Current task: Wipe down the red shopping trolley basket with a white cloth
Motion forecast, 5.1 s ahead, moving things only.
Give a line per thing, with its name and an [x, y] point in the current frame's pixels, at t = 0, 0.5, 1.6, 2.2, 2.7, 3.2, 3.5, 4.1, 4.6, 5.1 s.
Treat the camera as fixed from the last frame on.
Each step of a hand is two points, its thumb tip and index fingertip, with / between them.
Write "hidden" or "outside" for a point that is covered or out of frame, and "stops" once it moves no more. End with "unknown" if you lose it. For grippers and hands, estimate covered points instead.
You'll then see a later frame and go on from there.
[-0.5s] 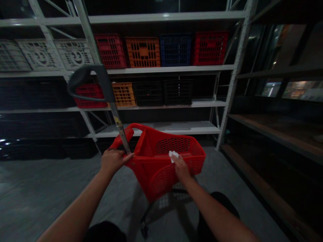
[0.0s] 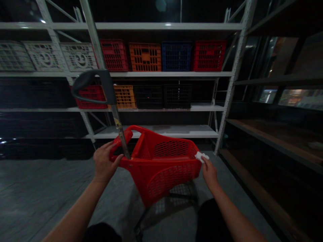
red shopping trolley: [158, 162] [152, 163] [152, 163] [152, 163] [152, 163] [154, 162] [154, 161] [152, 161] [153, 161] [150, 159]
white cloth: [201, 157] [152, 209] [167, 233] [156, 214] [164, 180] [131, 160] [145, 161] [149, 163] [130, 158] [187, 163]
left hand: [123, 154]/[118, 146] [153, 203]/[155, 205] [169, 226]/[166, 223] [151, 202]/[152, 205] [116, 167]/[111, 160] [121, 153]/[116, 158] [121, 153]/[115, 158] [118, 153]/[114, 158] [121, 152]/[116, 156] [116, 147]/[111, 141]
right hand: [204, 164]/[201, 157] [162, 217]/[155, 213] [156, 144]/[158, 146] [155, 210]/[157, 209] [165, 176]/[163, 170] [132, 168]/[127, 159] [149, 166]/[142, 159] [152, 171]/[147, 161] [128, 166]/[125, 156] [190, 168]/[185, 160]

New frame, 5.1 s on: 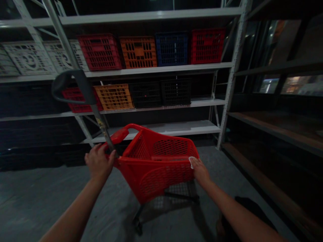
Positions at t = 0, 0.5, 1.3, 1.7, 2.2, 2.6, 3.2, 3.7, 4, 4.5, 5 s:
red shopping trolley: [153, 162] [148, 161] [141, 161] [140, 162] [143, 162] [144, 164] [147, 165] [152, 167] stops
white cloth: [192, 161] [157, 165] [171, 184] [179, 166] [181, 165] [169, 185] [168, 196] [188, 165] [181, 173] [174, 166] [171, 187]
left hand: [115, 152]/[109, 145] [153, 158]/[149, 164] [162, 171]/[161, 176] [154, 175]/[154, 179] [159, 175]/[161, 179] [157, 180]/[158, 184] [151, 185]/[153, 191] [142, 188]/[142, 195] [157, 184]/[156, 185] [169, 191]/[164, 198] [162, 195]/[156, 201]
right hand: [196, 166]/[190, 159] [157, 169]/[153, 162] [178, 195]/[168, 186] [182, 174]/[175, 166] [187, 175]/[178, 168] [180, 201]/[169, 193] [172, 217]/[161, 203] [197, 172]/[188, 164] [181, 180]/[179, 178] [174, 165]/[172, 167] [173, 191]/[170, 193]

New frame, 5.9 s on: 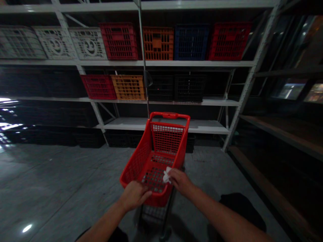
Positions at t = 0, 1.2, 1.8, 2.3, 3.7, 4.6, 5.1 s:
white cloth: [167, 175] [158, 162] [190, 137] [165, 160] [211, 137] [206, 130] [195, 152]
left hand: [152, 193]/[145, 197] [142, 181]/[143, 187] [123, 185]/[123, 192] [141, 174]/[137, 175] [140, 166]/[140, 168] [181, 151]/[175, 156] [159, 159]/[155, 164]
right hand: [170, 177]/[166, 178] [161, 163]/[156, 164] [191, 142]/[187, 138] [168, 162]/[162, 157] [212, 143]/[210, 135] [205, 129]/[200, 127] [197, 155]/[191, 153]

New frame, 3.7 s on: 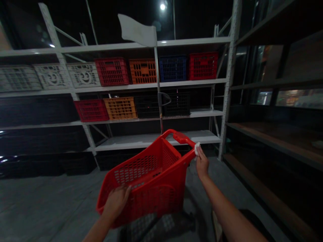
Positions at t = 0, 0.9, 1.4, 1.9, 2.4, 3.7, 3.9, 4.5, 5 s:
red shopping trolley: [149, 176] [148, 176] [144, 175] [143, 179] [143, 176] [143, 172] stops
white cloth: [197, 149] [194, 141] [182, 165] [178, 159] [176, 162] [188, 134] [176, 146] [161, 155] [154, 170]
left hand: [131, 187]/[131, 190] [170, 166]/[166, 172] [150, 177]/[147, 184] [148, 177]/[151, 173] [170, 171]/[169, 176] [148, 177]/[151, 183] [152, 174]/[154, 175] [157, 172]/[154, 179] [154, 173]/[152, 178]
right hand: [199, 154]/[196, 146] [192, 141]/[188, 140] [183, 168]/[178, 167] [180, 158]/[174, 159] [178, 155]/[175, 160] [187, 133]/[185, 133] [176, 147]/[174, 146] [159, 154]/[161, 158] [153, 173]/[156, 174]

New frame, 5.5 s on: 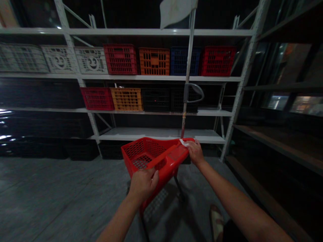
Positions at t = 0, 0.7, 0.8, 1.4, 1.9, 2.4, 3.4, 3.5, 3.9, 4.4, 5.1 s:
red shopping trolley: [153, 165] [157, 164] [157, 164] [157, 166] [152, 167] [139, 168] [151, 167] [152, 167] [156, 166] [159, 165] [159, 166]
white cloth: [185, 143] [175, 158] [166, 163] [183, 147] [179, 147] [165, 173] [175, 163] [175, 161] [187, 119] [183, 124] [179, 152]
left hand: [158, 171]/[154, 178] [160, 167]/[157, 174] [159, 168]/[156, 174] [155, 169]/[151, 178] [131, 172]/[133, 175] [158, 160]/[152, 159] [155, 162]/[153, 159] [154, 161]/[153, 158] [163, 158]/[160, 151] [175, 162]/[168, 168] [175, 166]/[168, 171]
right hand: [189, 146]/[184, 144] [170, 175]/[170, 162] [166, 181]/[163, 168] [185, 157]/[182, 149] [179, 146]/[179, 150] [159, 162]/[161, 164] [172, 163]/[176, 168] [175, 155]/[175, 162] [201, 113]/[198, 113] [192, 106]/[192, 109] [178, 149]/[178, 148]

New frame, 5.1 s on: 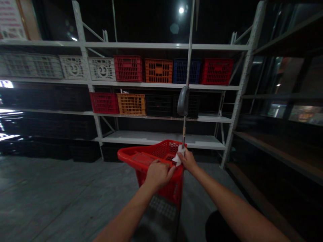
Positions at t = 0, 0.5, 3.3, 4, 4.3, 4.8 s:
red shopping trolley: [160, 167] [159, 169] [174, 168] [176, 172] stops
white cloth: [179, 155] [172, 135] hidden [150, 169] [169, 177] [161, 169]
left hand: [175, 167]/[168, 172] [163, 170]/[159, 175] [139, 165]/[137, 172] [139, 161]/[138, 168] [137, 162]/[135, 168] [141, 160]/[138, 166]
right hand: [178, 152]/[178, 151] [172, 131]/[172, 131] unknown

